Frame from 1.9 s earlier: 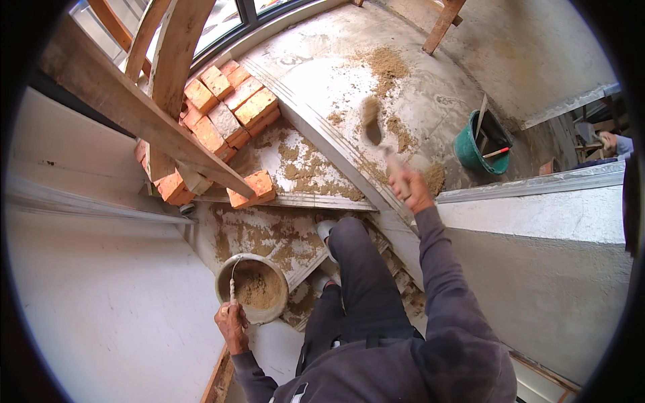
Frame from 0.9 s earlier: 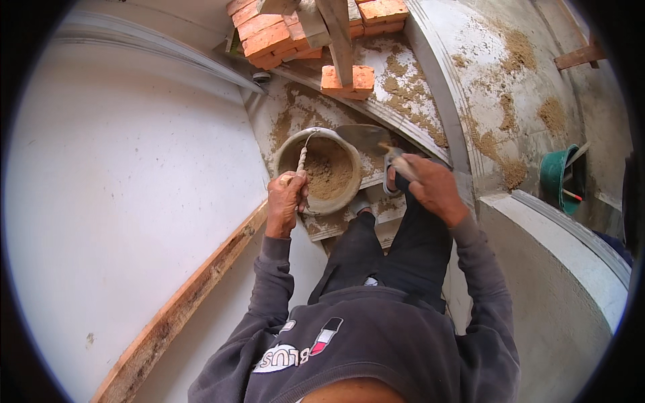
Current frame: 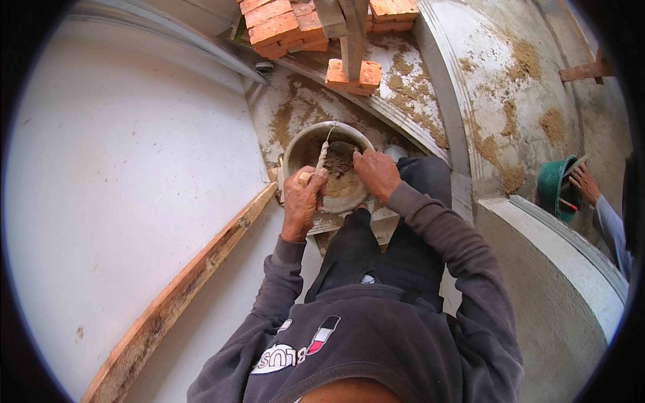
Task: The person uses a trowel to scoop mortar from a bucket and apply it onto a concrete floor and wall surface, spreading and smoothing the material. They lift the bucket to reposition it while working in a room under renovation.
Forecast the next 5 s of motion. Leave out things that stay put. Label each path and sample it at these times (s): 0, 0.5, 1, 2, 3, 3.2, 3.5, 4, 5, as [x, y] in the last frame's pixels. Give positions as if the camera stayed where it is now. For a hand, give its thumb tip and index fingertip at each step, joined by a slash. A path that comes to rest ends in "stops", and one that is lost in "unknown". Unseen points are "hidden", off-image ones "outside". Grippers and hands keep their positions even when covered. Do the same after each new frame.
metal trowel with wooden handle: [345, 161] [336, 186] [332, 177] [503, 131] [495, 147] [497, 146] [512, 154] [522, 144] [495, 105]
grey mortar bucket: [329, 167] [323, 176] [327, 165] [302, 177] [302, 178] [299, 182] [297, 187] [306, 176] [303, 178]
left hand: [323, 170]/[325, 182] [322, 176]/[321, 188] [306, 175]/[307, 186] [271, 183]/[272, 191] [271, 188]/[272, 196] [267, 193]/[268, 201] [267, 196]/[266, 204] [273, 191]/[271, 200] [272, 192]/[271, 200]
right hand: [361, 165]/[363, 164] [360, 193]/[354, 187] [369, 192]/[355, 177] [495, 168]/[498, 154] [491, 163]/[489, 157] [490, 158]/[492, 154] [506, 160]/[507, 161] [518, 151]/[513, 148] [497, 126]/[498, 122]

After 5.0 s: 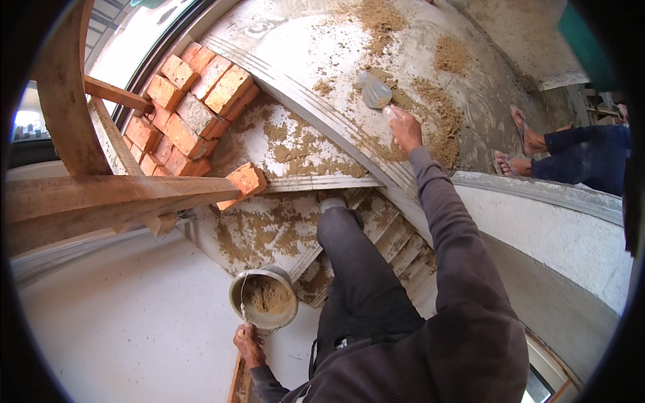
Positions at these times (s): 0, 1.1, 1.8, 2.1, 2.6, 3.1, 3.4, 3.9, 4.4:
metal trowel with wooden handle: [380, 97] [366, 85] [403, 91] [463, 127] [451, 145] [386, 142] [441, 138] [412, 140] [418, 156]
grey mortar bucket: [263, 297] [263, 296] [265, 295] [264, 290] [262, 286] [265, 291] [267, 292] [265, 295] [281, 248]
left hand: [247, 324]/[252, 329] [249, 325]/[253, 329] [249, 325]/[254, 329] [249, 320]/[253, 325] [245, 317]/[250, 321] [249, 318]/[254, 323] [252, 319]/[256, 324] [253, 314]/[258, 320] [275, 266]/[268, 267]
right hand: [396, 116]/[395, 109] [384, 108]/[385, 92] [407, 108]/[406, 106] [450, 125]/[447, 128] [437, 148]/[434, 151] [391, 172]/[395, 160] [425, 149]/[426, 147] [408, 178]/[416, 163] [418, 199]/[420, 182]

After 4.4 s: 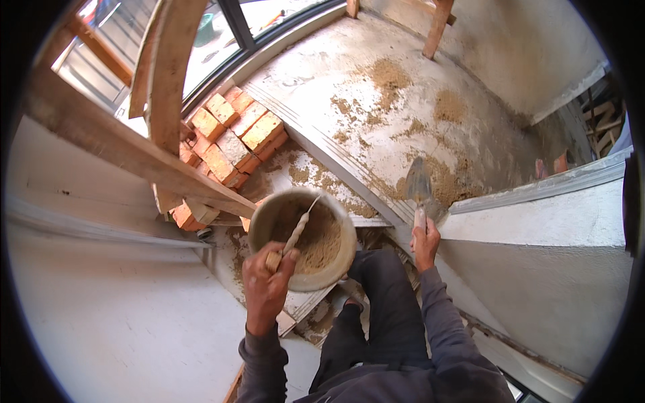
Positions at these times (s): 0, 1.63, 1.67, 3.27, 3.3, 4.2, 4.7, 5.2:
metal trowel with wooden handle: [419, 190] [422, 105] [420, 102] [369, 68] [374, 69] [448, 129] [430, 113] [459, 170]
grey mortar bucket: [302, 239] [352, 82] [352, 81] [366, 102] [365, 101] [369, 108] stops
left hand: [296, 252]/[290, 256] [337, 73]/[329, 84] [338, 74]/[330, 85] [371, 111]/[363, 112] [370, 111]/[362, 112] [365, 117]/[358, 117] [370, 120]/[362, 120] [369, 119]/[362, 121]
right hand: [419, 227]/[421, 214] [419, 122]/[425, 120] [417, 120]/[423, 117] [375, 80]/[377, 77] [380, 81]/[382, 78] [446, 139]/[448, 143] [435, 129]/[437, 128] [451, 174]/[452, 178]

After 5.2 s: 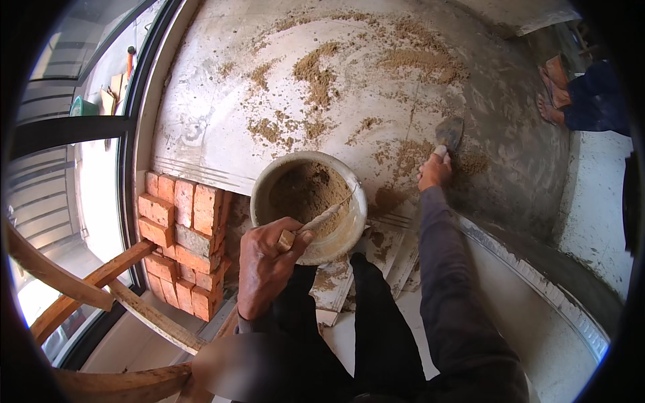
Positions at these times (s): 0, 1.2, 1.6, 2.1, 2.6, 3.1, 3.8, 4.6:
metal trowel with wooden handle: [447, 138] [443, 132] [442, 152] [446, 162] [444, 187] [471, 166] [453, 146] [406, 171]
grey mortar bucket: [308, 208] [314, 208] [318, 210] [322, 208] [325, 194] [331, 187] [331, 187] [329, 159]
left hand: [312, 233]/[303, 236] [309, 231]/[300, 235] [310, 230]/[301, 232] [304, 232]/[296, 235] [302, 218]/[294, 217] [309, 209]/[303, 212] [316, 201]/[307, 202] [276, 153]/[269, 162]
right hand: [439, 149]/[440, 147] [437, 141]/[431, 143] [434, 172]/[439, 171] [439, 181]/[431, 181] [436, 201]/[427, 200] [463, 168]/[451, 168] [450, 167]/[439, 171] [417, 245]/[424, 218]

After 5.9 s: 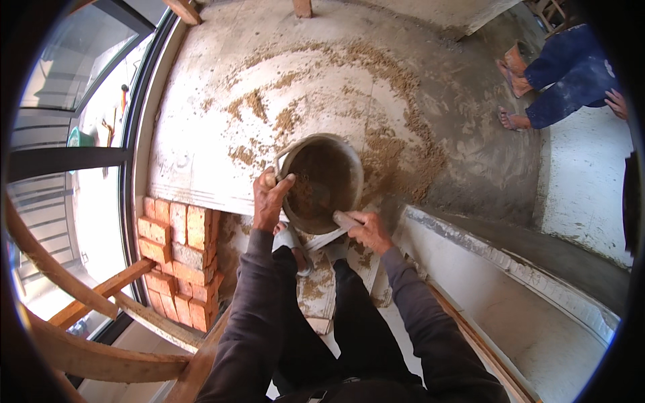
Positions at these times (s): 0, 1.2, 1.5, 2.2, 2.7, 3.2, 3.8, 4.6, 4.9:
metal trowel with wooden handle: [322, 203] [350, 175] [342, 188] [321, 198] [438, 130] [358, 180] [324, 190] [386, 95] [403, 46]
left hand: [294, 176]/[289, 176] [281, 168]/[276, 176] [299, 169]/[289, 178] [294, 165]/[290, 174] [286, 163]/[280, 177] [290, 163]/[283, 173] [297, 165]/[288, 175] [284, 165]/[279, 175] [287, 168]/[283, 176]
right hand: [353, 231]/[346, 215] [372, 219]/[368, 204] [368, 216]/[365, 196] [356, 226]/[347, 213] [429, 169]/[417, 160] [375, 229]/[376, 209] [344, 217]/[340, 196] [398, 132]/[392, 127] [418, 76]/[407, 77]

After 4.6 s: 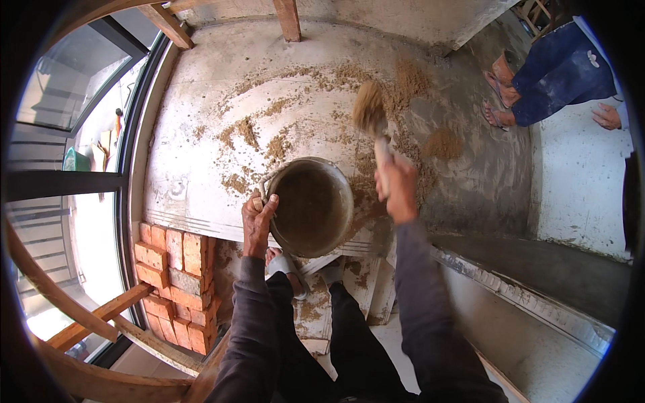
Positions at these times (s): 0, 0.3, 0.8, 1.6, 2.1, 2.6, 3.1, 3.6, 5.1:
metal trowel with wooden handle: [375, 121] [391, 68] [340, 193] [323, 226] [332, 204] [369, 189] [377, 197] [376, 236] [380, 103]
grey mortar bucket: [308, 207] [312, 208] [309, 207] [320, 211] [310, 205] [311, 206] [271, 184] [279, 152] [348, 43]
left hand: [277, 195]/[272, 205] [280, 198]/[276, 206] [281, 194]/[271, 207] [296, 194]/[288, 204] [277, 193]/[273, 206] [281, 198]/[274, 201] [233, 186]/[225, 203] [206, 136]/[190, 168] [305, 29]/[306, 25]
right hand: [388, 158]/[382, 152] [406, 98]/[395, 100] [365, 242]/[359, 226] [348, 236]/[346, 222] [369, 244]/[361, 229] [380, 227]/[370, 223] [384, 251]/[379, 239] [387, 277]/[386, 273] [383, 131]/[385, 115]

